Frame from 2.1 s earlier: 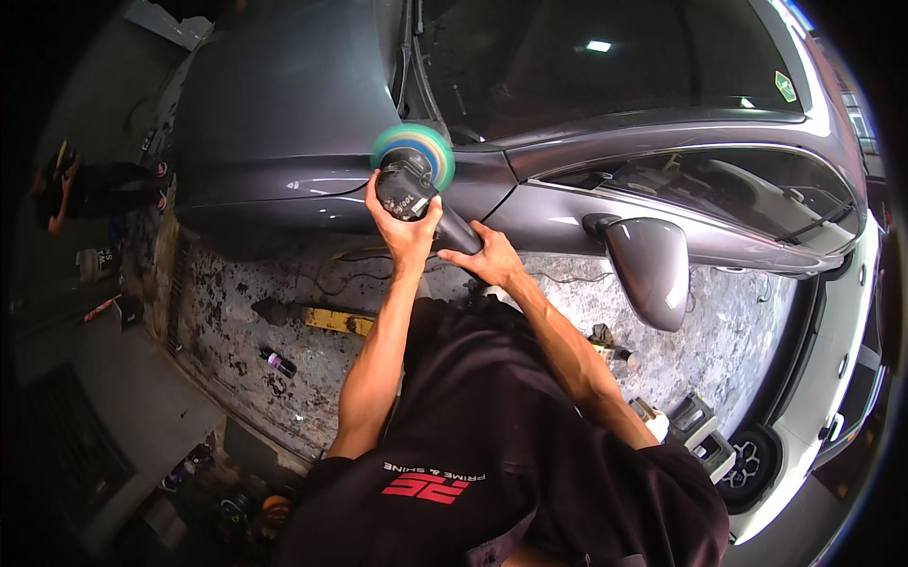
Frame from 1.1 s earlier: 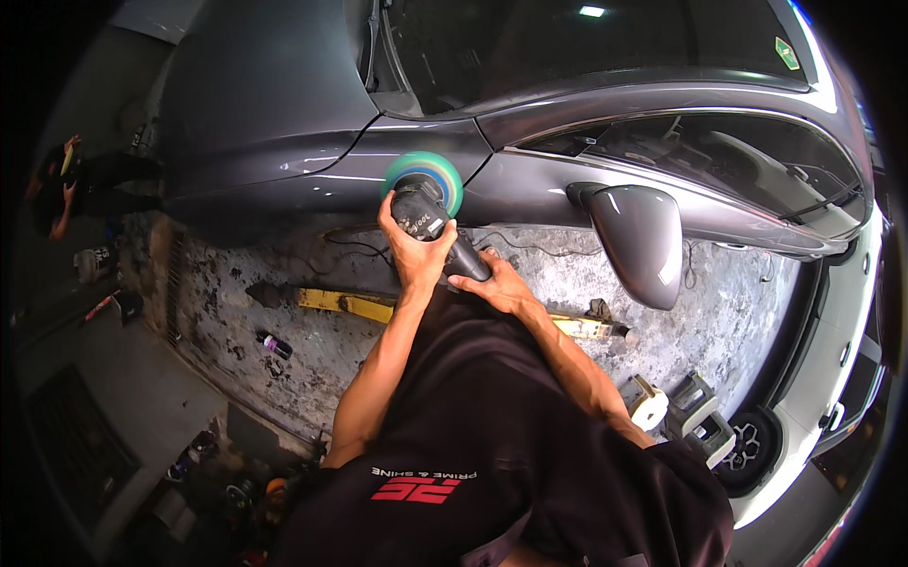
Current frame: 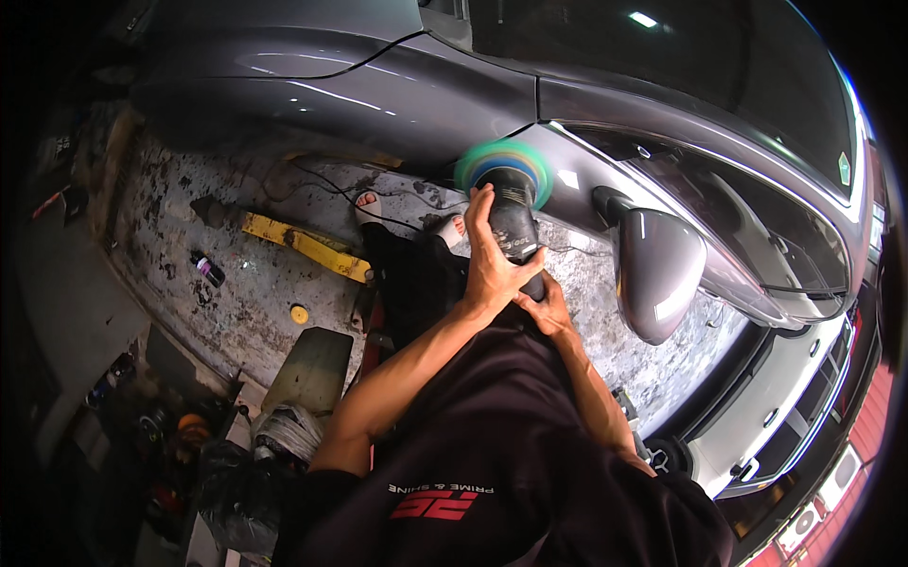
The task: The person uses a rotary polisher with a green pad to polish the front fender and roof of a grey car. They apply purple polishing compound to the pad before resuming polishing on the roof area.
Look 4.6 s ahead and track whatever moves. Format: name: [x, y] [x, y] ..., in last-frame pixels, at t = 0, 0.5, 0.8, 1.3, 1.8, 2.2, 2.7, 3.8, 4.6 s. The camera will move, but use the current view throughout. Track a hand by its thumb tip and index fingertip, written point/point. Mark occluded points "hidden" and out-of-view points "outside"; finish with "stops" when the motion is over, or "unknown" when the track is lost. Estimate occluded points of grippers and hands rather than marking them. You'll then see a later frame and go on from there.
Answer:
rotary polisher with green pad: [509, 213] [442, 217] [417, 206] [441, 167] [533, 134] [510, 121] [541, 132] [495, 169] [382, 143]
left hand: [541, 250]/[491, 190] [469, 237]/[406, 199] [443, 222]/[377, 190] [477, 192]/[408, 138] [555, 177]/[517, 102] [539, 163]/[490, 94] [567, 171]/[528, 95] [530, 199]/[475, 131] [405, 157]/[330, 127]
right hand: [508, 295]/[517, 272] [467, 292]/[490, 266] [447, 280]/[473, 251] [456, 258]/[485, 229] [506, 224]/[526, 211] [499, 218]/[525, 199] [520, 222]/[535, 206] [497, 257]/[505, 244] [408, 225]/[443, 204]

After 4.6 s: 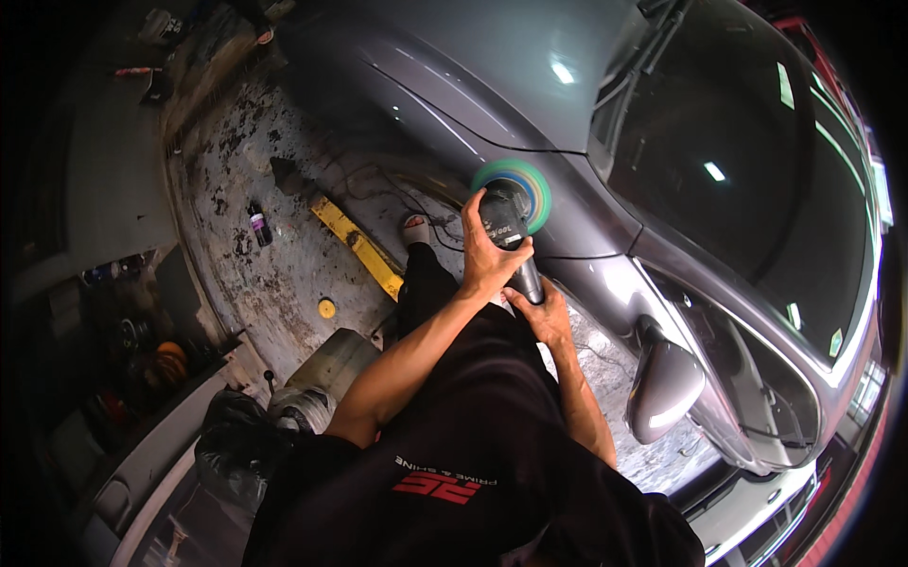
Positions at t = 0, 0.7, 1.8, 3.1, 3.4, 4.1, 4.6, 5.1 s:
rotary polisher with green pad: [511, 220] [365, 126] [467, 226] [311, 107] [295, 95] [368, 128] [419, 165] [339, 129]
left hand: [526, 240]/[483, 189] [364, 119]/[336, 115] [449, 223]/[436, 220] [303, 94]/[294, 108] [285, 82]/[281, 97] [369, 127]/[341, 121] [424, 176]/[389, 151] [343, 124]/[322, 124]
right hand: [504, 292]/[527, 284] [367, 183]/[417, 168] [482, 286]/[513, 258] [301, 136]/[351, 127] [278, 117]/[328, 106] [368, 181]/[415, 177] [417, 228]/[457, 219] [336, 167]/[384, 160]

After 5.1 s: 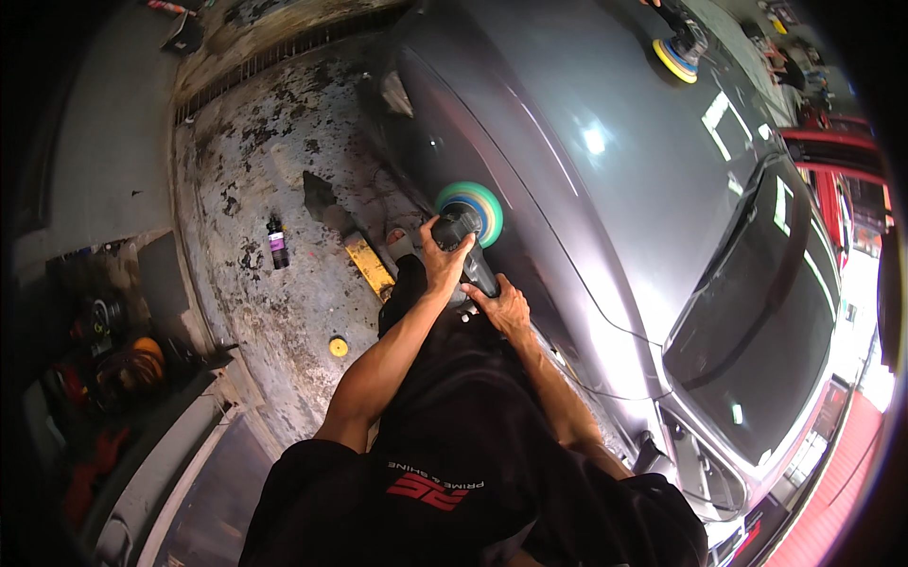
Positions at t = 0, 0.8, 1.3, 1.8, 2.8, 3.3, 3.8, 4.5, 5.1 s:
rotary polisher with green pad: [464, 234] [436, 162] [449, 175] [402, 206] [389, 247] [362, 246] [342, 214] [570, 511] [552, 527]
black and purple polishing compound bottle: [278, 242] [278, 242] [278, 242] [278, 242] [296, 247] [232, 224] [197, 95] [699, 142] [841, 455]
left hand: [474, 234]/[441, 216] [428, 147]/[403, 145] [336, 311]/[342, 309] [268, 287]/[278, 287] [286, 263]/[299, 257] [224, 231]/[235, 228] [176, 102]/[199, 80] [775, 236]/[776, 164] unknown
right hand: [464, 287]/[496, 278] [431, 211]/[475, 199] [457, 222]/[481, 207] [418, 249]/[424, 228] [383, 282]/[395, 248] [345, 294]/[372, 264] [305, 315]/[344, 265] [531, 538]/[563, 507] [517, 547]/[554, 528]

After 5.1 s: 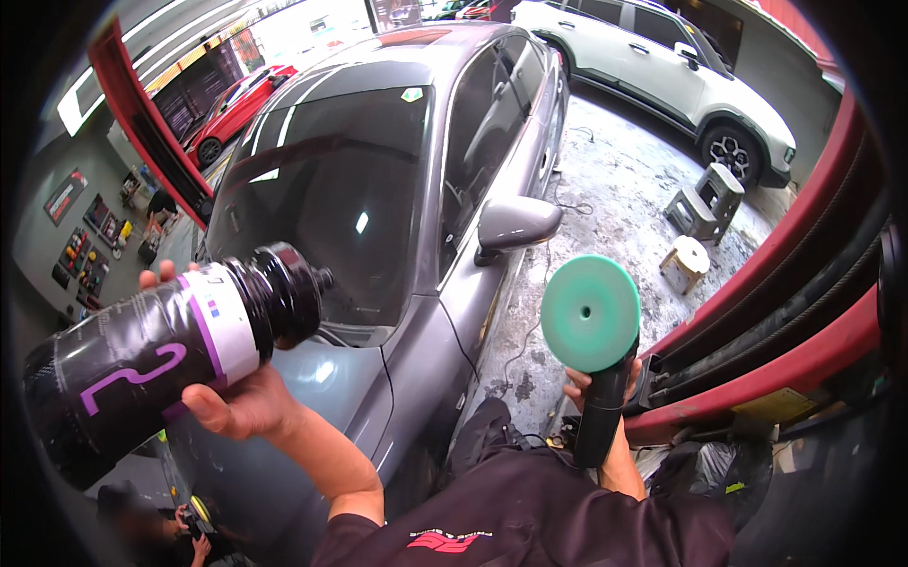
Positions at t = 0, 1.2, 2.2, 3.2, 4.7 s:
rotary polisher with green pad: [597, 343] [642, 254] [651, 201] [658, 155] [677, 103]
black and purple polishing compound bottle: [170, 354] [587, 48] [624, 95] [641, 28] [672, 44]
left hand: [177, 389]/[136, 294] [595, 69]/[578, 47] [625, 99]/[617, 94] [638, 26]/[629, 17] [669, 47]/[673, 49]
right hand: [643, 361]/[596, 343] [655, 274]/[622, 247] [663, 214]/[632, 195] [671, 165]/[655, 155] [686, 112]/[673, 101]

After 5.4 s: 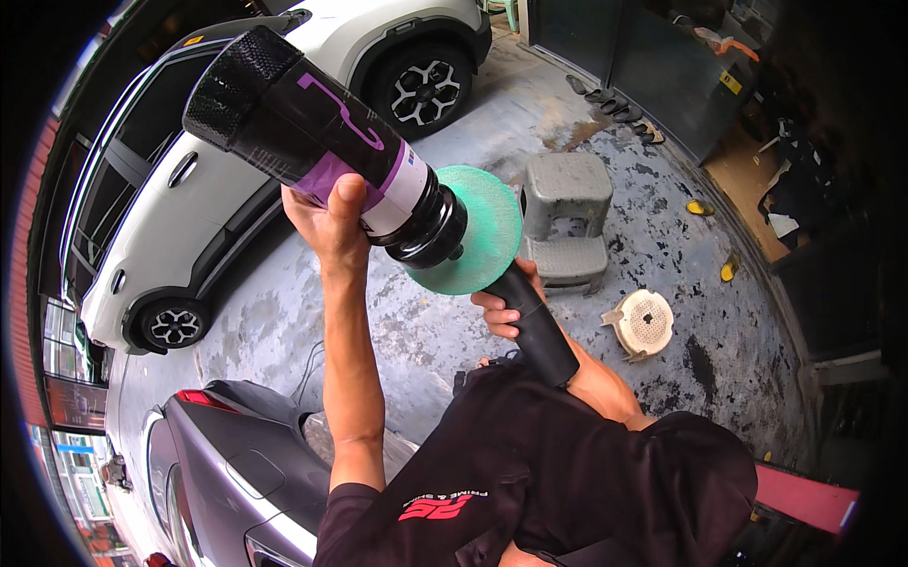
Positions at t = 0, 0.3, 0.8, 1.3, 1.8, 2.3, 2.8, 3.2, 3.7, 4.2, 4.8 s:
rotary polisher with green pad: [492, 265] [473, 245] [477, 229] [464, 229] [467, 234] [477, 233] [590, 207] [673, 209] [666, 184] [596, 145] [568, 555]
black and purple polishing compound bottle: [326, 149] [214, 123] [267, 153] [306, 118] [310, 115] [373, 73] [502, 134] [549, 171] [555, 176] [587, 185] [722, 240]
left hand: [350, 181]/[325, 128] [182, 157]/[191, 115] [306, 173]/[259, 170] [319, 141]/[315, 124] [312, 139]/[315, 114] [344, 92]/[356, 80] [482, 134]/[494, 145] [533, 175]/[557, 183] [522, 185]/[555, 198] [584, 187]/[573, 177] outside
right hand: [525, 257]/[480, 273] [512, 240]/[472, 254] [515, 226]/[471, 240] [500, 222]/[459, 234] [499, 228]/[457, 240] [513, 236]/[464, 241] [618, 221]/[580, 215] [691, 222]/[653, 204] [684, 194]/[644, 185] [611, 159]/[589, 177] [522, 382]/[517, 371]

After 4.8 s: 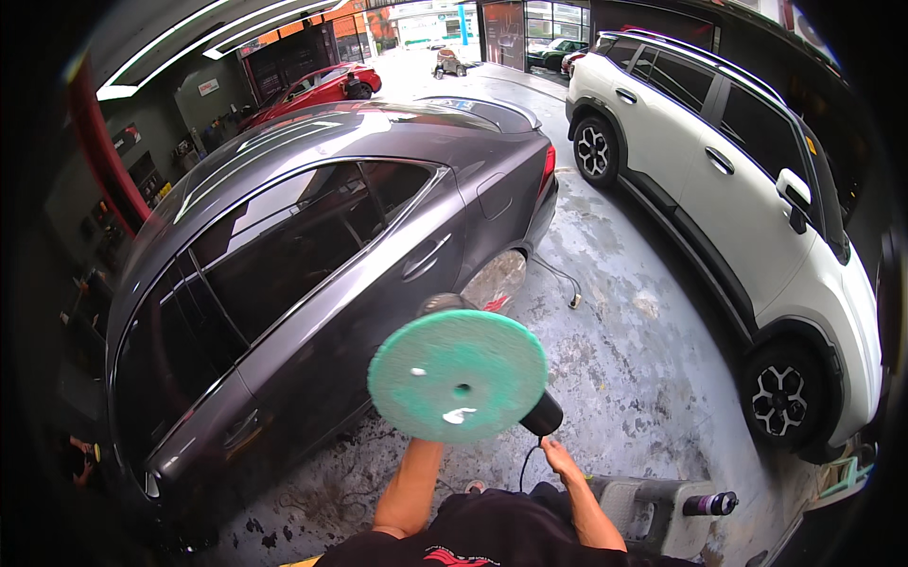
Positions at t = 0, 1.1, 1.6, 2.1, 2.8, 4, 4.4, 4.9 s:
rotary polisher with green pad: [467, 374] outside outside [212, 528] [155, 273] [96, 286] [92, 305] [120, 281]
left hand: [445, 345]/[452, 304] outside outside [194, 526]/[203, 506] [157, 316]/[158, 300] [106, 349]/[99, 352] [102, 346]/[96, 352] [95, 345]/[94, 345]
right hand: [538, 436]/[542, 439] [833, 277]/[828, 284] unknown

